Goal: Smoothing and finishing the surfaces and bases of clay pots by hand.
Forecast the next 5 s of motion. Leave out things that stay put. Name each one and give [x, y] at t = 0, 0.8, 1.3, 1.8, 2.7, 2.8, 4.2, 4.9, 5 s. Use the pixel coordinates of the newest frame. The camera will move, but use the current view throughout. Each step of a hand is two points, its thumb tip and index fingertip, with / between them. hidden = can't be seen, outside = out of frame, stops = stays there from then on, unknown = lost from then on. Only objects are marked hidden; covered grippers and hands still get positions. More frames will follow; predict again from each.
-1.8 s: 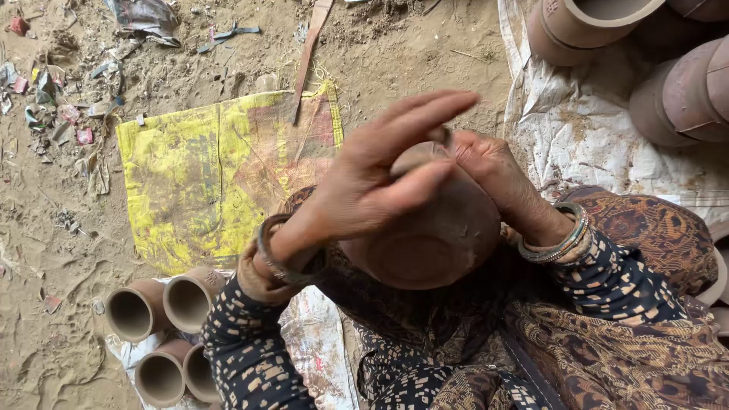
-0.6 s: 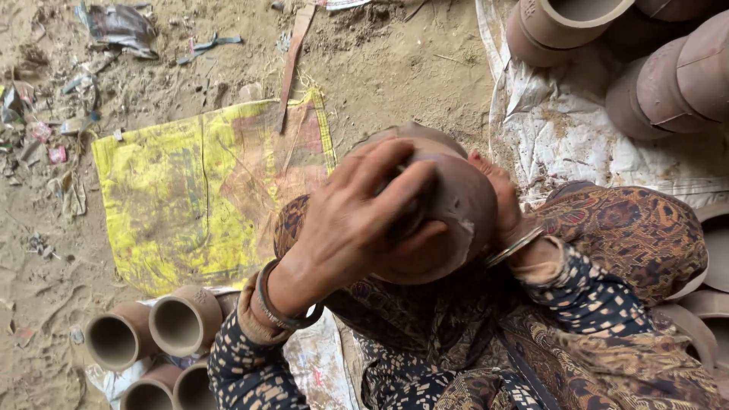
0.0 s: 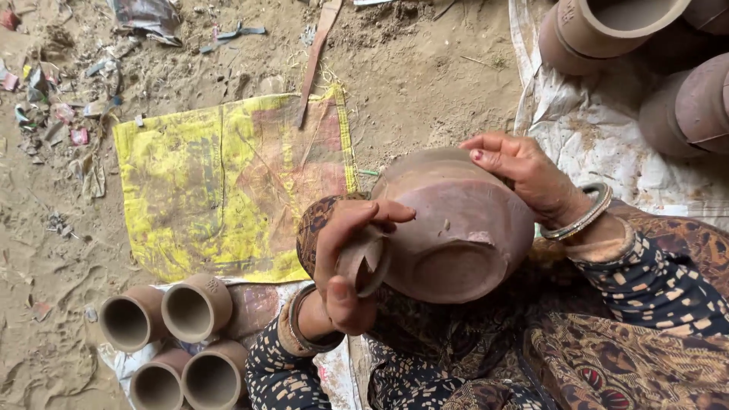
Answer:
wide brown clay pot: [451, 224] [450, 224] [455, 219] [443, 214] [454, 214] [453, 212] [450, 219] [438, 213] [449, 213]
small ring-shaped scraper: [366, 262] [413, 240] [458, 217] [467, 217] [482, 216] [483, 216] [444, 224] [483, 225] [489, 225]
left hand: [345, 283]/[364, 206] [439, 257]/[412, 202] [471, 246]/[470, 179] [517, 249]/[531, 197] [497, 240]/[500, 182] [500, 239]/[508, 180] [454, 250]/[461, 188] [528, 272]/[561, 220] [505, 260]/[513, 178]
right hand: [477, 152]/[459, 154] [471, 155]/[457, 158] [471, 147]/[458, 162] [473, 142]/[461, 161] [472, 142]/[460, 159] [471, 143]/[460, 159] [467, 147]/[455, 164] [469, 139]/[459, 159] [471, 141]/[459, 159]

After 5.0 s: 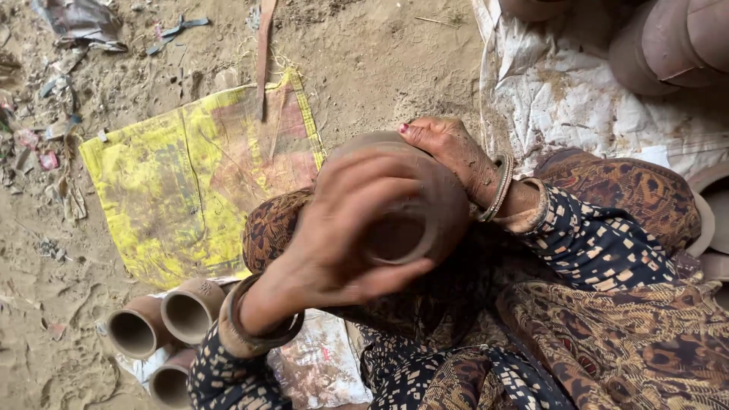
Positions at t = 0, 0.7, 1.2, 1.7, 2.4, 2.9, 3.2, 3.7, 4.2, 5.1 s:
wide brown clay pot: [394, 205] [392, 215] [378, 218] [388, 211] [413, 221] [395, 219] [405, 222] [399, 222] [402, 221] [413, 210]
small ring-shaped scraper: [396, 233] [378, 199] [407, 190] [331, 196] [349, 268] [351, 262] [351, 259] [421, 247] [353, 254] [328, 256]
left hand: [423, 264]/[409, 182] [405, 239]/[382, 150] [428, 220]/[400, 142] [372, 215]/[304, 148] [385, 283]/[336, 240] [446, 272]/[453, 211] [377, 280]/[351, 222] [436, 262]/[431, 209] [379, 275]/[348, 218] [359, 273]/[320, 228]
right hand: [403, 127]/[397, 146] [398, 145]/[390, 145] [402, 140]/[399, 135] [436, 140]/[398, 150] [419, 143]/[410, 161] [404, 145]/[400, 165] [408, 147]/[401, 167] [406, 150]/[403, 171] [403, 144]/[405, 174] [415, 134]/[405, 155]

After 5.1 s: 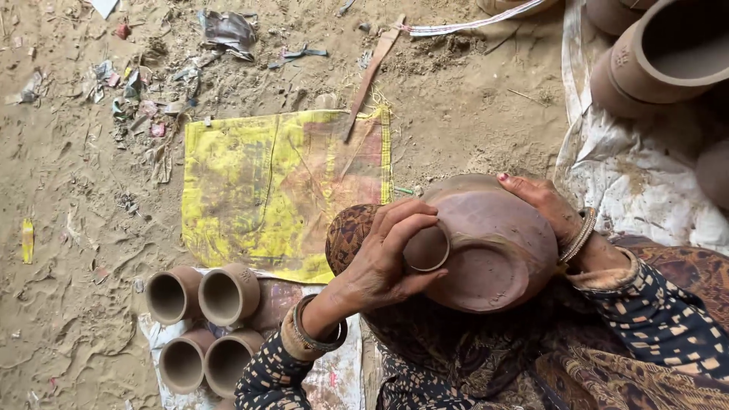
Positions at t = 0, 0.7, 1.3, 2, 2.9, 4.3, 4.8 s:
wide brown clay pot: [483, 243] [484, 240] [478, 248] [481, 246] [532, 178] [674, 155] [667, 159]
small ring-shaped scraper: [425, 246] [477, 248] [422, 260] [504, 261] [456, 135] [611, 113] [591, 134]
left hand: [443, 273]/[433, 216] [487, 275]/[488, 217] [445, 281]/[423, 228] [511, 292]/[521, 226] [490, 176]/[454, 100] [627, 135]/[652, 58] [610, 147]/[641, 80]
right hand: [506, 174]/[488, 191] [506, 171]/[483, 190] [504, 179]/[487, 200] [513, 179]/[493, 194] [622, 162]/[614, 207] [624, 221]/[663, 187] [592, 212]/[622, 181]

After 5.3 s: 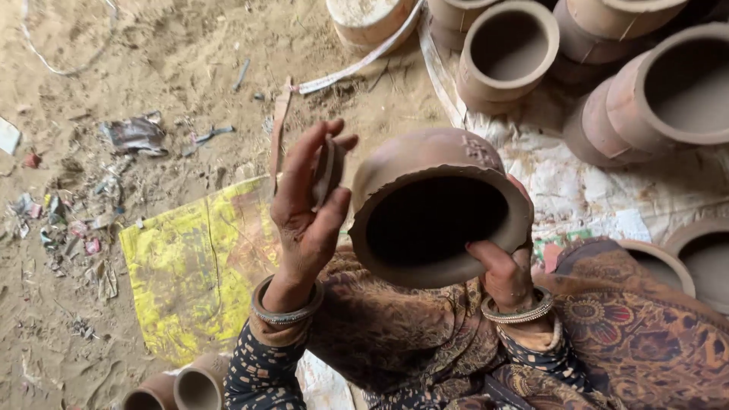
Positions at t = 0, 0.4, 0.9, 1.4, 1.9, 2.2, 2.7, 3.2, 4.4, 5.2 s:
wide brown clay pot: [441, 207] [432, 248] [413, 270] [410, 269] [405, 275] [403, 276] [396, 274] [411, 253] [393, 274] [389, 274]
small ring-shaped scraper: [326, 171] [358, 239] [376, 249] [382, 236] [357, 267] [368, 272] [354, 266] [341, 260] [355, 276] [461, 267]
left hand: [331, 181]/[303, 127] [377, 261]/[369, 192] [391, 270]/[407, 218] [394, 270]/[412, 213] [375, 298]/[381, 242] [389, 302]/[399, 245] [438, 302]/[433, 274] [366, 258]/[365, 223] [369, 309]/[382, 249] [456, 304]/[476, 289]
right hand: [479, 242]/[488, 194] [468, 281]/[489, 216] [453, 291]/[462, 223] [444, 285]/[456, 219] [446, 292]/[450, 225] [443, 295]/[443, 228] [431, 294]/[419, 258] [447, 278]/[483, 194] [438, 287]/[435, 217] [435, 274]/[429, 239]

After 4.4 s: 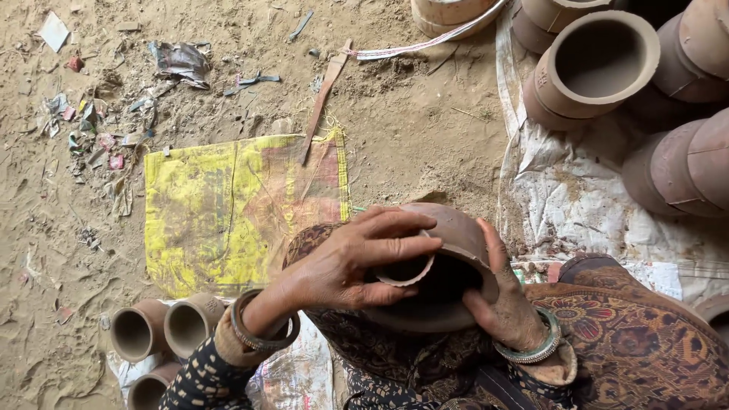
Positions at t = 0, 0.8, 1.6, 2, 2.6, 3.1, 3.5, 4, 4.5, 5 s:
wide brown clay pot: [424, 266] [417, 265] [450, 262] [438, 267] [435, 262] [461, 264] [442, 274] [439, 265] [460, 270] [440, 281]
small ring-shaped scraper: [403, 261] [503, 278] [390, 257] [458, 253] [443, 236] [388, 267] [463, 259] [448, 238] [383, 265] [454, 278]
left hand: [408, 297]/[439, 241] [489, 314]/[512, 304] [402, 269]/[406, 222] [459, 276]/[502, 239] [439, 270]/[482, 226] [403, 272]/[396, 230] [465, 281]/[507, 245] [451, 271]/[486, 211] [395, 271]/[386, 229] [463, 300]/[503, 266]
right hand: [466, 291]/[484, 221] [462, 277]/[471, 242] [490, 286]/[508, 221] [469, 281]/[493, 220] [475, 280]/[495, 220] [498, 292]/[518, 224] [486, 296]/[503, 231] [485, 287]/[502, 219] [497, 303]/[520, 230] [467, 309]/[488, 239]

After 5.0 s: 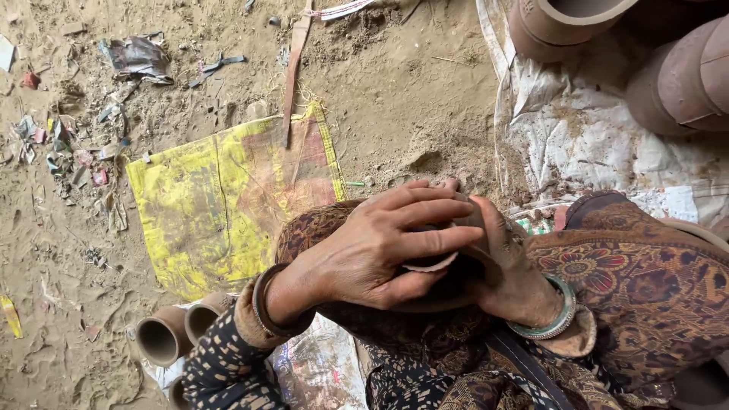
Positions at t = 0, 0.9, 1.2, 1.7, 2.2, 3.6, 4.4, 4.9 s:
wide brown clay pot: [424, 248] [418, 239] [403, 234] [433, 229] [447, 251] [426, 234] [425, 246] [430, 241]
small ring-shaped scraper: [428, 247] [412, 240] [405, 235] [393, 226] [407, 262] [422, 205] [445, 249] [386, 243]
left hand: [442, 268]/[477, 224] [418, 268]/[447, 215] [476, 269]/[502, 234] [411, 245]/[440, 204] [418, 278]/[442, 240] [406, 240]/[459, 193] [451, 268]/[492, 231] [399, 271]/[415, 216]
right hand: [456, 272]/[465, 196] [458, 261]/[469, 187] [434, 258]/[429, 214] [474, 251]/[508, 173] [495, 269]/[497, 194] [470, 252]/[484, 180] [462, 255]/[470, 193] [478, 262]/[483, 187]

